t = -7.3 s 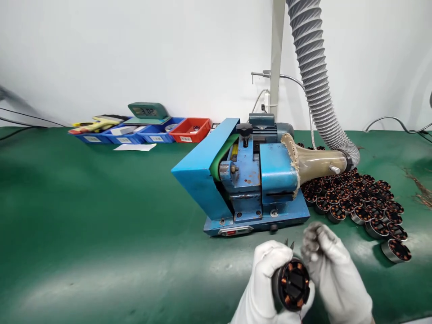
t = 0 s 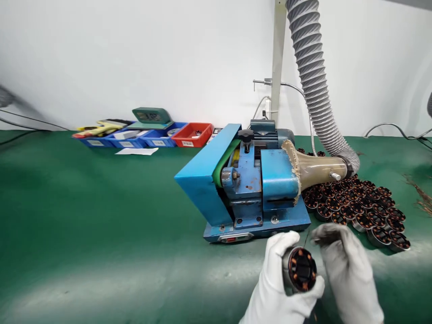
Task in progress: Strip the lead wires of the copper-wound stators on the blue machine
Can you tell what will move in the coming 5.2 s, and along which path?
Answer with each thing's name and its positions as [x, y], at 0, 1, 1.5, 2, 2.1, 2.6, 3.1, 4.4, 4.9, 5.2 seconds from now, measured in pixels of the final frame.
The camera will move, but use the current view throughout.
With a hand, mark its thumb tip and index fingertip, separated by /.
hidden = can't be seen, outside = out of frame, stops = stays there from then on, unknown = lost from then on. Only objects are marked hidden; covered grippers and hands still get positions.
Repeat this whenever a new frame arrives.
copper-wound stator: [300, 270] [283, 220] [292, 288] [288, 299] [283, 294] [296, 301] [283, 257] [279, 264] [289, 289] [283, 280]
left hand: [309, 278]/[295, 240] [290, 223]/[277, 217] [324, 297]/[300, 270] [295, 264]/[293, 274] [307, 308]/[296, 265] [304, 297]/[296, 266] [299, 259]/[273, 234] [291, 275]/[274, 237] [299, 296]/[284, 257] [293, 282]/[278, 246]
right hand: [340, 231]/[326, 230] [273, 228]/[278, 216] [322, 280]/[313, 288] [334, 276]/[326, 293] [351, 255]/[335, 264] [323, 246]/[315, 240] [294, 258]/[295, 233] [281, 259]/[283, 247] [293, 264]/[293, 250] [328, 237]/[324, 228]

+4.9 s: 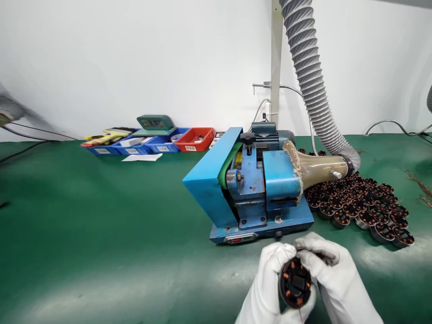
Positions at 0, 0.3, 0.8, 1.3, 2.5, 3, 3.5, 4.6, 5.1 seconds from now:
copper-wound stator: [295, 283] [290, 275] [285, 217] [287, 242] hidden hidden hidden hidden hidden
copper-wound stator: [341, 220] [341, 220] [341, 220] [341, 220] [338, 217] [308, 284] [299, 257] [286, 216] [289, 253]
left hand: [306, 290]/[289, 253] [299, 277]/[284, 243] [283, 221]/[282, 211] [285, 237]/[282, 221] unknown
right hand: [298, 259]/[298, 246] [331, 233]/[327, 224] [277, 220]/[284, 207] [274, 251]/[285, 226] [335, 226]/[337, 216] unknown

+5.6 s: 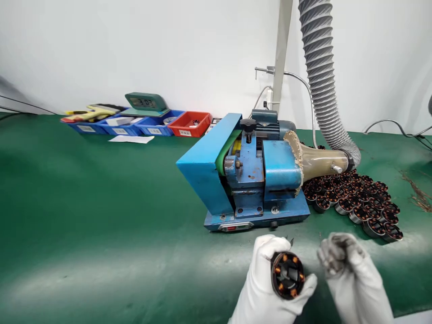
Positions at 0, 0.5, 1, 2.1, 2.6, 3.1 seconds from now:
copper-wound stator: [288, 274] [294, 286] [286, 254] [282, 206] [288, 257] [296, 274]
left hand: [301, 280]/[287, 245] [305, 295]/[298, 258] [298, 256]/[280, 232] [292, 205]/[273, 201] [301, 256]/[284, 240] [302, 275]/[292, 241]
right hand: [340, 249]/[332, 244] [334, 232]/[326, 233] [320, 225]/[314, 215] [276, 202]/[279, 198] [294, 251]/[289, 243] [299, 253]/[299, 248]

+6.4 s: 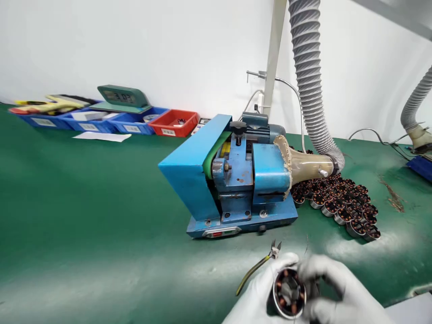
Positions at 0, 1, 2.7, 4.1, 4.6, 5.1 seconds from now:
copper-wound stator: [290, 293] [273, 219] hidden [277, 210] [278, 239] [281, 283]
right hand: [298, 314]/[295, 286] [260, 223]/[269, 209] [322, 242]/[312, 240] [269, 209]/[274, 201] unknown

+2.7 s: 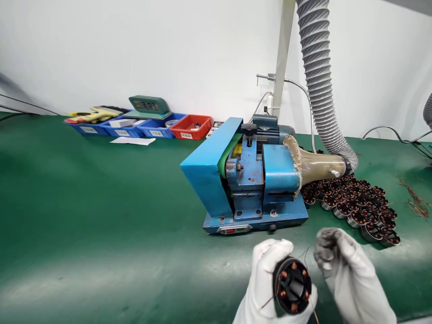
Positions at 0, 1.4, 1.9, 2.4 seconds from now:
copper-wound stator: hidden [285, 208] [288, 237] [292, 280]
right hand: [333, 242]/[322, 240] [279, 208]/[284, 201] unknown

